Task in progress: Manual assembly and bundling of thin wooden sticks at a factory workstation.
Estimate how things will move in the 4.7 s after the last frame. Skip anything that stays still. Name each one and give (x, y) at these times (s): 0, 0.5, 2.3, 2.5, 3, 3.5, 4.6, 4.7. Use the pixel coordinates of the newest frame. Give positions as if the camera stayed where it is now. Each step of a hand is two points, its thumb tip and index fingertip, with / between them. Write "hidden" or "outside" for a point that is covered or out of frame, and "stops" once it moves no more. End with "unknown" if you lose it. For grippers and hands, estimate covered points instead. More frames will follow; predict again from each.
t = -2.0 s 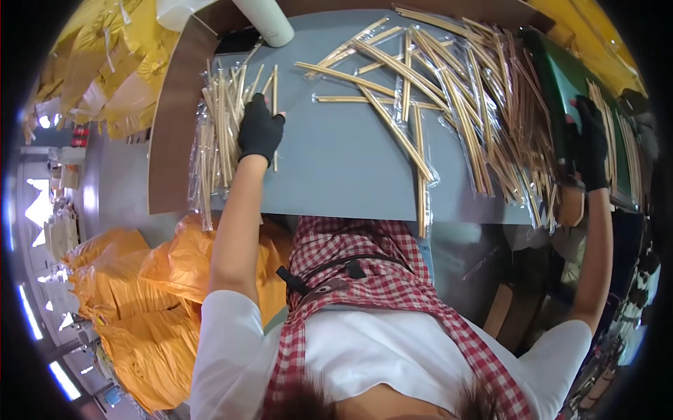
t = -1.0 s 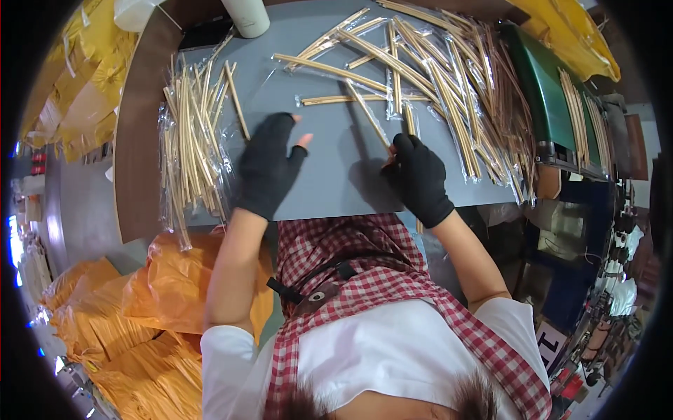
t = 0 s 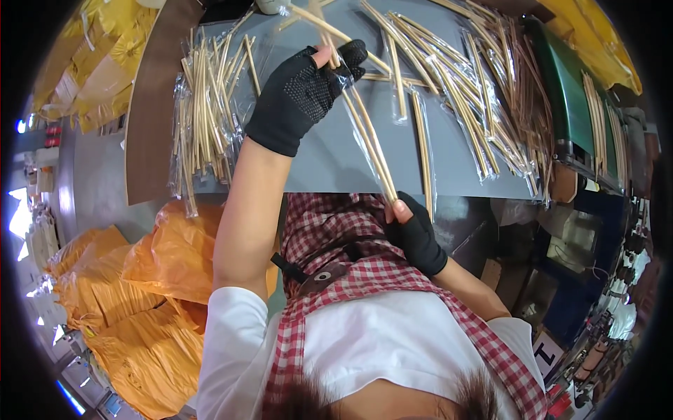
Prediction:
wrapped pair of wooden chopsticks: (371, 145) (361, 163) hidden hidden hidden hidden hidden hidden
wrapped pair of wooden chopsticks: (339, 36) (362, 29) hidden hidden hidden hidden hidden hidden
wrapped pair of wooden chopsticks: (424, 152) (424, 152) (424, 152) (424, 152) (394, 109) (373, 157) (310, 81) (304, 78)
wrapped pair of wooden chopsticks: hidden hidden (431, 61) (431, 61) (414, 58) (314, 41) hidden hidden
left hand: (321, 48)/(345, 42) (329, 48)/(345, 44) (168, 105)/(166, 97) (234, 126)/(219, 107) (278, 128)/(285, 111) (310, 45)/(334, 39) (278, 20)/(312, 19) (280, 19)/(314, 22)
right hand: (402, 200)/(392, 220) (383, 212)/(380, 206) (597, 150)/(600, 147) (590, 132)/(599, 121) (401, 147)/(408, 141) (394, 181)/(389, 184) (352, 156)/(347, 168) (351, 159)/(347, 170)

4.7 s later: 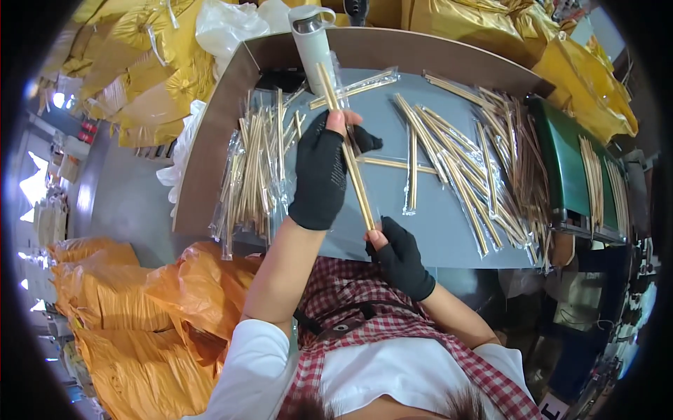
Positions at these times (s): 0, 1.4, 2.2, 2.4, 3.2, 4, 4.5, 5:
wrapped pair of wooden chopsticks: hidden (367, 274) (409, 214) (412, 211) (419, 192) (408, 209) (432, 217) (611, 165)
left hand: (336, 116)/(360, 121) (320, 175)/(325, 192) (362, 260)/(362, 258) (374, 250)/(381, 254) (351, 222)/(379, 230) (359, 251)/(359, 252) (368, 251)/(366, 252) (263, 188)/(245, 178)
right hand: (375, 232)/(371, 240) (611, 206)/(609, 202) (380, 253)/(380, 240) (417, 218)/(425, 198) (427, 180)/(408, 186) (471, 165)/(463, 167) (498, 189)/(493, 193) (622, 113)/(623, 112)

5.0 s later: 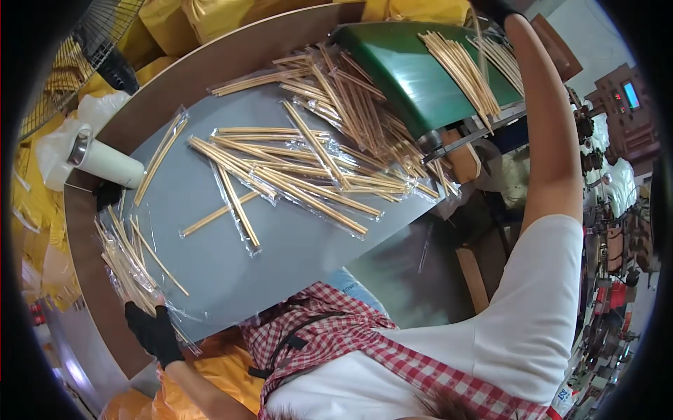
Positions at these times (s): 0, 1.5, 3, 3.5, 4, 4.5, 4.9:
wrapped pair of wooden chopsticks: (219, 214) (192, 254) (215, 249) (142, 246) (142, 253) stops
wrapped pair of wooden chopsticks: (238, 208) (238, 208) (238, 208) (225, 208) (221, 271) (213, 313) (240, 332)
left hand: (153, 302)/(136, 303) (125, 235)/(138, 218) (222, 288)/(235, 289) (169, 269)/(148, 259) (205, 230)/(208, 223) (207, 272)/(217, 267) (234, 298)/(247, 297)
right hand: outside (157, 245)/(160, 246) (191, 232)/(192, 233) (234, 221)/(249, 210) (250, 289)/(254, 279) (252, 169)/(250, 156) (226, 209)/(221, 195)

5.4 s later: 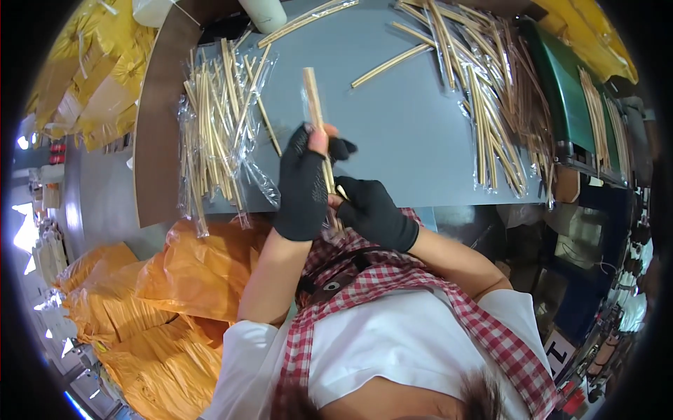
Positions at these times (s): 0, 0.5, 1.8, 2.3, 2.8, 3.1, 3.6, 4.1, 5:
wrapped pair of wooden chopsticks: (321, 142) (371, 134) (263, 45) (211, 135) (224, 133) (216, 144) (222, 140) (251, 155) (305, 172)
bare pair of wooden chopsticks: (339, 199) (414, 146) (392, 78) (301, 77) (320, 131) (335, 140) (343, 141) (328, 169) (406, 106)
wrapped pair of wooden chopsticks: (305, 21) (305, 21) (384, 80) (287, 75) (261, 108) (295, 110) (302, 116) (258, 144) (322, 137)
left hand: (313, 131)/(329, 132) (358, 171)/(366, 177) (253, 48)/(261, 49) (226, 145)/(220, 139) (236, 138)/(234, 130) (222, 144)/(220, 135) (227, 139)/(227, 129) (243, 116)/(264, 103) (324, 166)/(341, 171)
right hand: (328, 206)/(336, 203) (400, 74)/(393, 79) (380, 76)/(374, 64) (290, 79)/(281, 68) (290, 147)/(292, 142) (307, 137)/(312, 134) (315, 137)/(316, 130) (308, 189)/(309, 186) (382, 33)/(364, 39)

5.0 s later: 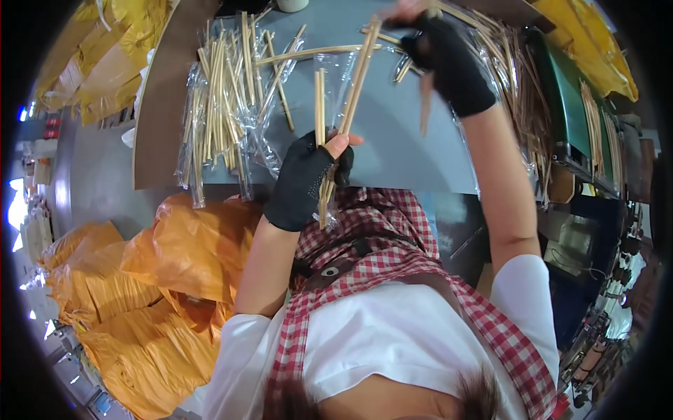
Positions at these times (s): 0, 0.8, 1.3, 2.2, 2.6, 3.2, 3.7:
wrapped pair of wooden chopsticks: (321, 142) (292, 167) (294, 131) (395, 50) (440, 65) (400, 92) (415, 75)
bare pair of wooden chopsticks: (426, 89) (495, 26) (349, 83) (509, 66) (544, 63) (510, 70) (527, 45)
wrapped pair of wooden chopsticks: (352, 100) (442, 32) (352, 75) (512, 65) (547, 69) (513, 73) (531, 49)
left hand: (343, 135)/(357, 144) (296, 146)/(316, 149) (276, 99)/(301, 93) (308, 65)/(308, 57) (349, 111)/(346, 105) (337, 128)/(336, 136) (335, 120)/(341, 118)
right hand: (411, 20)/(392, 24) outside (354, 101)/(363, 71) (488, 41)/(478, 51) (519, 34)/(516, 48) (494, 58)/(457, 48) (503, 35)/(483, 45)

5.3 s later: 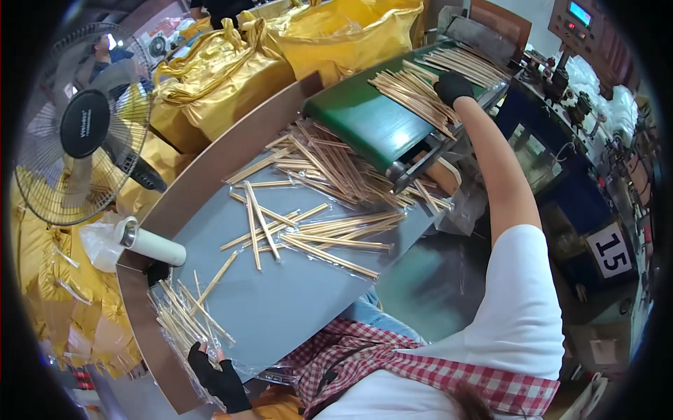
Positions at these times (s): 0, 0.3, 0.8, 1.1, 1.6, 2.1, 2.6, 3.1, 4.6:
left hand: (216, 354)/(201, 346) (230, 336)/(219, 326) (279, 328)/(272, 316) (282, 331)/(273, 320) (263, 329)/(254, 319) (239, 295)/(221, 286) (242, 268)/(232, 260) (199, 261)/(200, 255) (222, 324)/(207, 310)
right hand: (430, 83)/(436, 84) (452, 85)/(455, 92) (400, 117)/(397, 104) (312, 305)/(302, 298) (243, 267)/(234, 260) (251, 269)/(242, 259) (287, 237)/(278, 227) (290, 235)/(286, 219) (285, 275)/(279, 265)

